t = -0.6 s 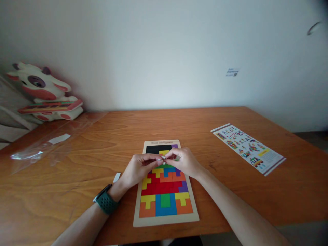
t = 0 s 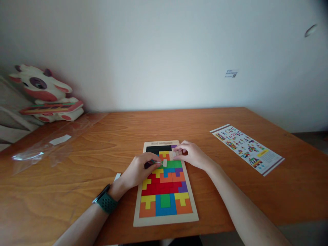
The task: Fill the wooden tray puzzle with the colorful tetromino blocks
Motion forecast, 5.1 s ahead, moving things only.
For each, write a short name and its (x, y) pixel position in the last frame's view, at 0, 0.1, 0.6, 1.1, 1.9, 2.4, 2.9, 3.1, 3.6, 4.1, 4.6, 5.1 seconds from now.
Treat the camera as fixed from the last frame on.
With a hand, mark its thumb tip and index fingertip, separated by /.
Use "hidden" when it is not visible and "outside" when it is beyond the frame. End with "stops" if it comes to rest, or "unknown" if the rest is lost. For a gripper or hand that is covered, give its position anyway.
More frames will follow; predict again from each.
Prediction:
purple L-shaped block: (174, 147) (174, 147) (174, 147) (173, 148) (175, 153) (174, 155) (174, 152) (172, 152) (169, 152) stops
small white block: (180, 151) (180, 151) (180, 145) (181, 147) (183, 151) (183, 152) (181, 151) (181, 152) (180, 142) (176, 143) (172, 146) (172, 147)
small white block: (165, 163) (164, 162) (164, 163) (162, 162) (162, 162) (161, 163) (161, 162) (161, 162) (160, 162) (158, 162) stops
right hand: (173, 158)/(173, 151) (174, 158)/(173, 152) (178, 149)/(173, 147) (180, 152)/(173, 152) (173, 157)/(177, 154) (172, 157)/(176, 155) (173, 154)/(171, 150) (173, 153)/(169, 149) (180, 140)/(176, 136) (176, 142)/(176, 141) (175, 144)/(173, 143) (173, 145)/(171, 146)

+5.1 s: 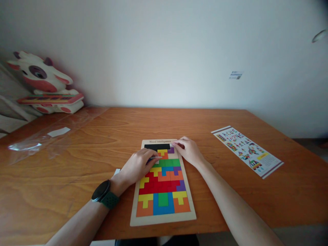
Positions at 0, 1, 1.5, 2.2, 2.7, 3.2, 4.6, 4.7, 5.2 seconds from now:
right hand: (174, 144)/(172, 144) (163, 157)/(163, 155) (174, 146)/(174, 143) (177, 151)/(174, 151) (175, 153)/(171, 151) (175, 149)/(172, 147) (170, 151)/(168, 149) stops

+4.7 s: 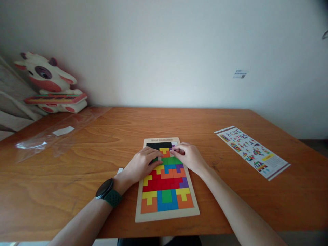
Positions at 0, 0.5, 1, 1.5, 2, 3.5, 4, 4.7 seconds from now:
small white block: (120, 171) (120, 171) (120, 171) (120, 171) (120, 171) hidden (174, 146) (179, 153)
small white block: (159, 159) (160, 158) (162, 154) (165, 150) (172, 153) stops
left hand: (162, 161)/(164, 157) (162, 161)/(163, 158) (162, 161)/(164, 158) (161, 162)/(163, 157) (139, 153)/(129, 158) (151, 146)/(152, 150) (173, 143)/(172, 146) (153, 138)/(153, 138)
right hand: (171, 151)/(171, 151) (172, 150)/(170, 151) (171, 148)/(170, 151) (168, 151)/(167, 147) (175, 150)/(174, 150) (180, 142)/(177, 142) (174, 146)/(171, 146) (179, 151)/(177, 151)

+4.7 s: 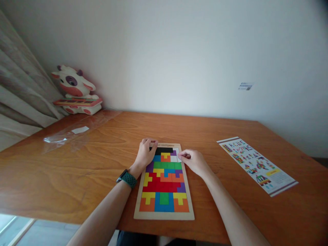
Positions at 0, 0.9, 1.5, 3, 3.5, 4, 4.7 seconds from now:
wooden puzzle tray: (165, 176) (165, 176) (165, 176) (172, 164) (170, 166) (151, 159) (170, 144)
bunch of colorful tetromino blocks: (165, 178) (165, 178) (165, 178) (170, 165) (166, 169) (154, 168) (135, 168)
purple L-shaped block: (174, 153) (174, 153) (174, 153) (177, 134) (178, 138) (159, 141) (138, 144)
left hand: (157, 142)/(157, 142) (129, 138)/(135, 137) (143, 137)/(150, 138) unknown
right hand: (180, 156)/(178, 157) (200, 140)/(197, 140) (197, 145)/(190, 151) (192, 144)/(180, 134) (163, 189)/(190, 165) (128, 174)/(124, 154) (170, 150)/(171, 143)

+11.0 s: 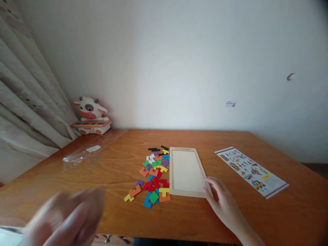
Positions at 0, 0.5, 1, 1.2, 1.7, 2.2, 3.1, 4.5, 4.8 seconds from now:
bunch of colorful tetromino blocks: (154, 176) (153, 172) (154, 174) (151, 173) (152, 173) (152, 174) (153, 174) (152, 170) (149, 170)
right hand: (205, 189)/(203, 182) (195, 184)/(191, 173) (186, 168)/(184, 160) (181, 165)/(180, 159) (185, 164)/(183, 159) (185, 165)/(183, 160) (166, 184)/(166, 177) (147, 191)/(147, 190) (141, 207)/(141, 195)

